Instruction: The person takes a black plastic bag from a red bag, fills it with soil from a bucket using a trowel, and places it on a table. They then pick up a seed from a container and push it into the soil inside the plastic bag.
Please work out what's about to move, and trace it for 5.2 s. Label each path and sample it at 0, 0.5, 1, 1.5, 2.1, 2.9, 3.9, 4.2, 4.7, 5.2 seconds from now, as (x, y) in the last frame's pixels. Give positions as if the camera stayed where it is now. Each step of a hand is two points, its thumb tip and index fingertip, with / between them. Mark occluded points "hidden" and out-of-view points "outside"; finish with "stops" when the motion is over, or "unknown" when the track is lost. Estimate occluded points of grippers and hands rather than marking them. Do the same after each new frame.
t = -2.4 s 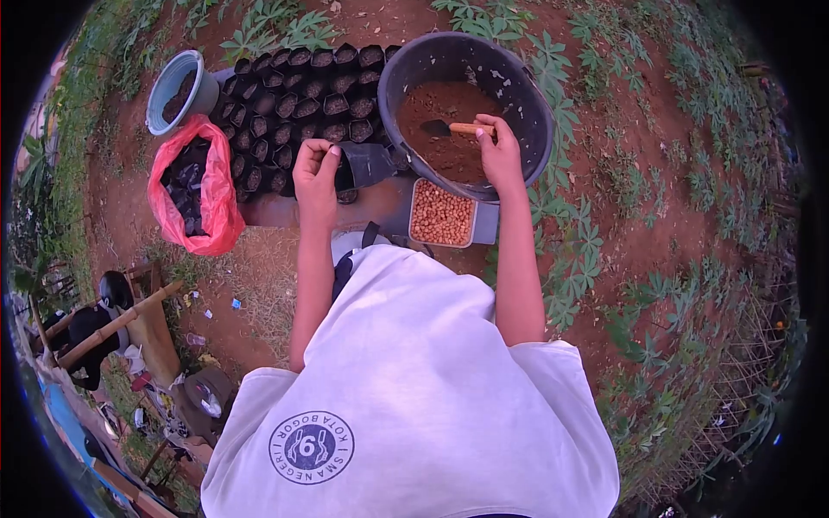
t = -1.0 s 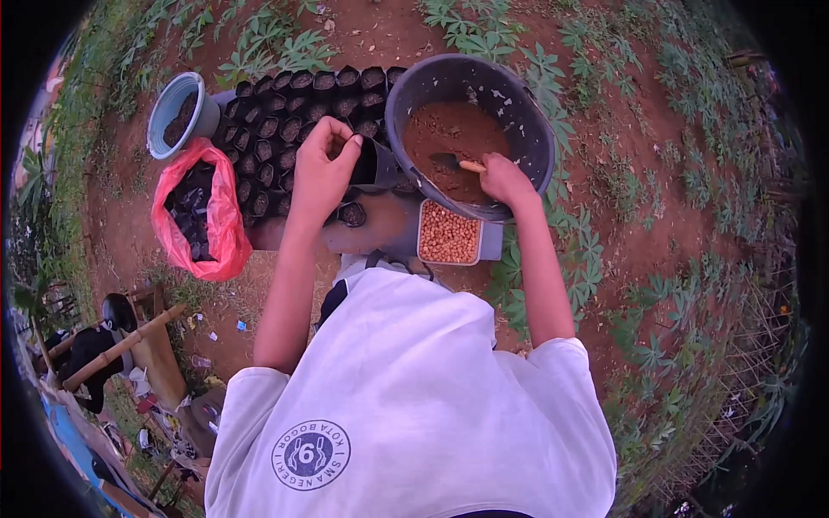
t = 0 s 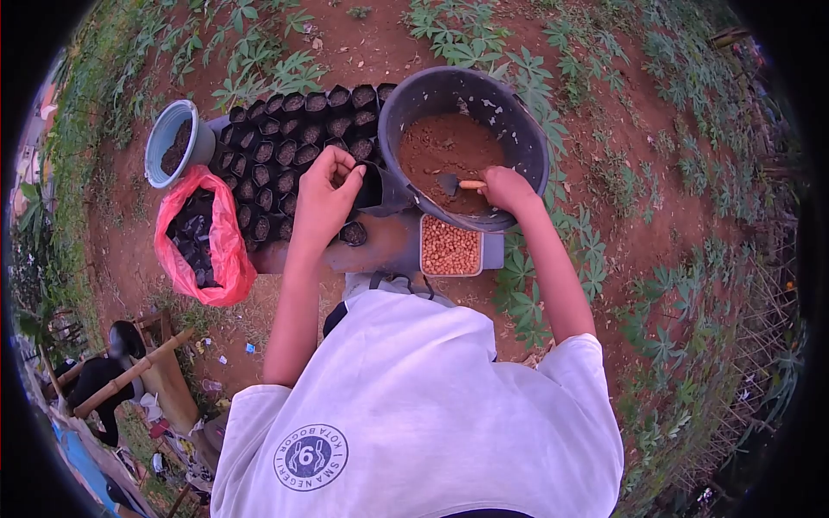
small black plastic planting bag: (380, 188) (371, 176) (367, 181) (363, 186) (357, 185) (412, 192) (467, 173) (463, 179) (459, 191) (470, 175)
left hand: (360, 169)/(351, 173) (356, 157)/(348, 158) (354, 160)/(345, 162) (350, 166)/(340, 169) (345, 165)/(348, 151) (401, 177)/(393, 168) (446, 183)/(436, 179) (447, 179)/(443, 179) (439, 187)/(441, 183) (467, 183)/(459, 172)

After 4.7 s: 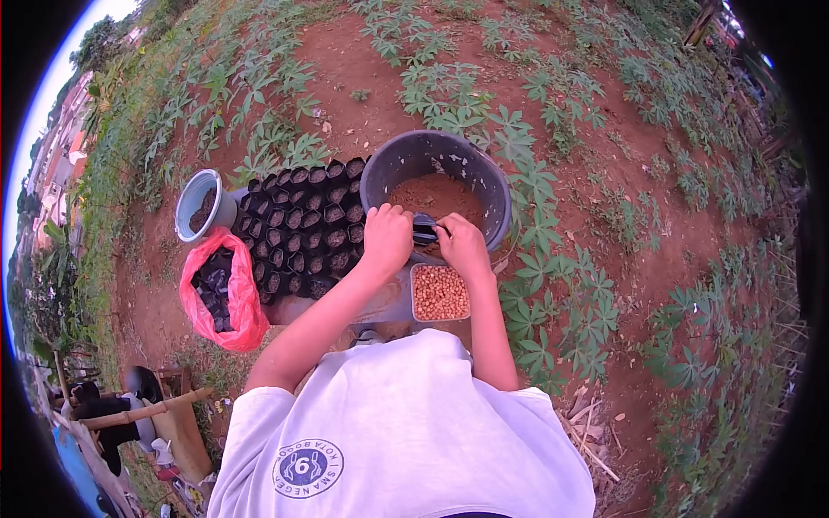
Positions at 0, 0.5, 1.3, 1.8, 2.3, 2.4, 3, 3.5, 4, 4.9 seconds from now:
small black plastic planting bag: (424, 229) (429, 213) (425, 216) (426, 211) (426, 212) (426, 213) (425, 216) (423, 210) (427, 209) (434, 227)
left hand: (406, 228)/(407, 224) (428, 221)/(418, 212) (413, 219)/(410, 220) (422, 220)/(409, 211) (415, 219)/(413, 208) (413, 229)/(410, 216) (415, 221)/(411, 219) (421, 216)/(408, 208) (424, 223)/(413, 210) (420, 223)/(418, 226)

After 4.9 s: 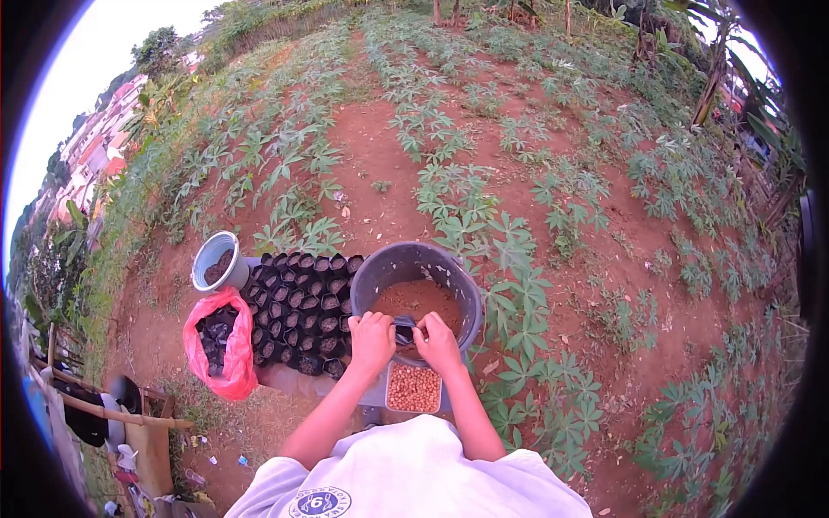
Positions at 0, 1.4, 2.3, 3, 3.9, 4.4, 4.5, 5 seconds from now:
small black plastic planting bag: (404, 332) (406, 326) (388, 317) (364, 319) (384, 311) (379, 309) (376, 307) (342, 318)
left hand: (392, 327)/(390, 329) (395, 334)/(391, 333) (384, 326)/(375, 323) (353, 311)/(344, 306) (378, 324)/(370, 302) (382, 313)/(380, 291) (376, 309)/(374, 290) (338, 319)/(336, 306)
right hand: (415, 329)/(423, 329) (418, 331)/(423, 326) (400, 327)/(404, 317) (417, 333)/(423, 319) (401, 311)/(409, 307) (395, 310)/(402, 306) (400, 305)/(405, 302) (431, 346)/(431, 334)

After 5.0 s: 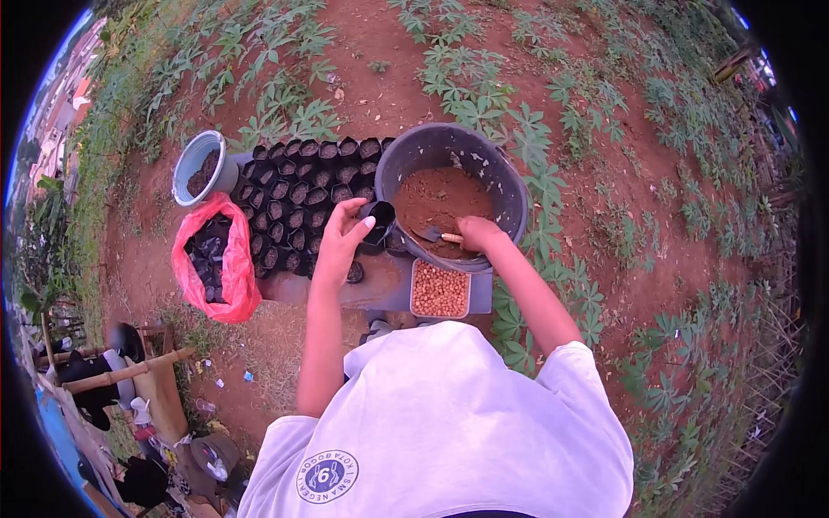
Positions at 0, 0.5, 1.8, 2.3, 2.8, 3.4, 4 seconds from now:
small black plastic planting bag: (377, 219) (359, 229) (355, 208) (408, 193) (431, 202) (414, 198) (355, 226)
small trowel with wooden handle: (443, 236) (441, 229) (441, 204) (485, 199) (481, 203) (492, 195) (442, 206)
left hand: (374, 221)/(367, 204) (347, 228)/(344, 211) (342, 202)/(342, 193) (408, 188)/(390, 179) (443, 199)/(419, 188) (413, 191)/(395, 188) (343, 217)/(342, 218)
right hand: (463, 244)/(463, 230) (465, 238)/(464, 227) (469, 216)/(470, 210) (524, 214)/(521, 202) (512, 215)/(514, 208) (524, 203)/(521, 193) (467, 213)/(462, 201)

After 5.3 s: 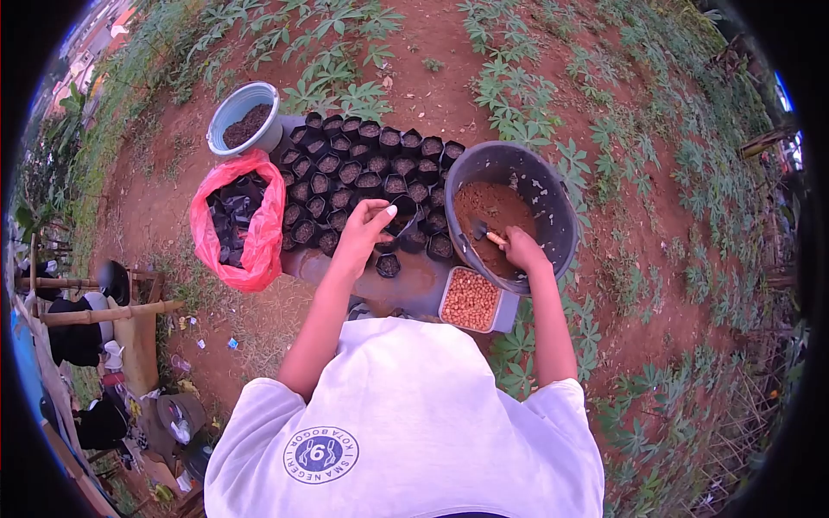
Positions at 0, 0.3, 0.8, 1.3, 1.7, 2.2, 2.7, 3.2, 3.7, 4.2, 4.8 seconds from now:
small black plastic planting bag: (402, 215) (402, 233) (425, 227) (432, 225) (436, 228) (438, 233) (436, 231) (451, 217) (479, 214) (491, 220) (488, 224)
small trowel with wooden handle: (488, 234) (487, 234) (488, 235) (497, 231) (489, 228) (485, 231) (491, 223) (519, 229) (557, 239) (539, 235) (542, 234)
left hand: (393, 208)/(390, 205) (393, 227)/(392, 223) (415, 219)/(414, 213) (422, 215)/(421, 210) (427, 219)/(424, 213) (427, 222)/(426, 218) (422, 219)/(425, 218) (443, 204)/(444, 203) (477, 204)/(471, 200) (491, 214)/(475, 203) (490, 218)/(473, 207)
right hand: (503, 245)/(506, 239) (502, 245)/(505, 240) (504, 243)/(506, 241) (515, 235)/(517, 231) (510, 231)/(508, 228) (507, 232)/(504, 230) (516, 226)/(510, 224) (545, 241)/(540, 235) (585, 257)/(580, 249) (568, 251)/(564, 242) (557, 243)/(564, 235)

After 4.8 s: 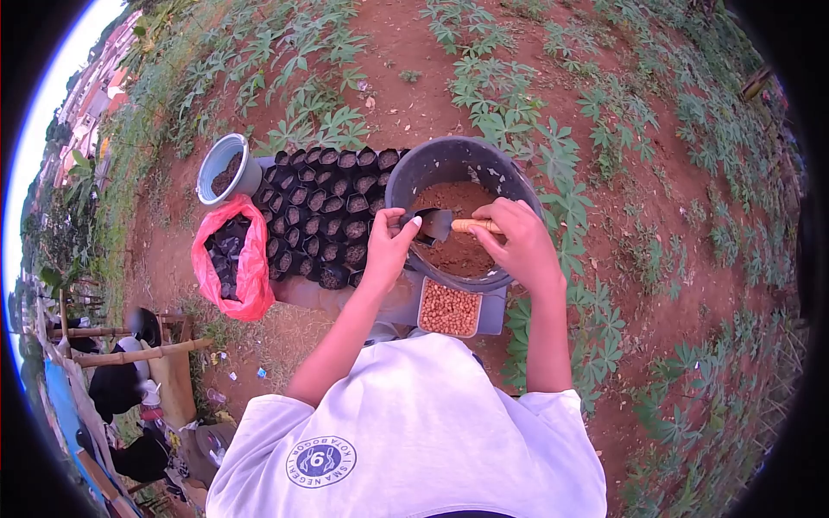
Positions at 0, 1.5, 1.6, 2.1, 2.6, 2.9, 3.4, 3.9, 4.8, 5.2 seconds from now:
small black plastic planting bag: (420, 225) (415, 222) (415, 221) (411, 224) (383, 227) (363, 234) (394, 219) (403, 211) (395, 223) (392, 221)
small trowel with wooden handle: (453, 225) (466, 239) (465, 241) (462, 246) stops
left hand: (416, 219)/(403, 212) (401, 216)/(400, 213) (402, 216)/(400, 212) (394, 219)/(395, 216) (367, 221)/(370, 217) (343, 229)/(349, 224) (376, 211)/(386, 204) (386, 200)/(397, 189) (377, 212)/(389, 198) unknown
right hand: (475, 232)/(483, 221) (487, 240)/(488, 234) (489, 244)/(489, 238) (489, 246)/(486, 240) (485, 247)/(484, 244) (485, 251)/(484, 245) stops

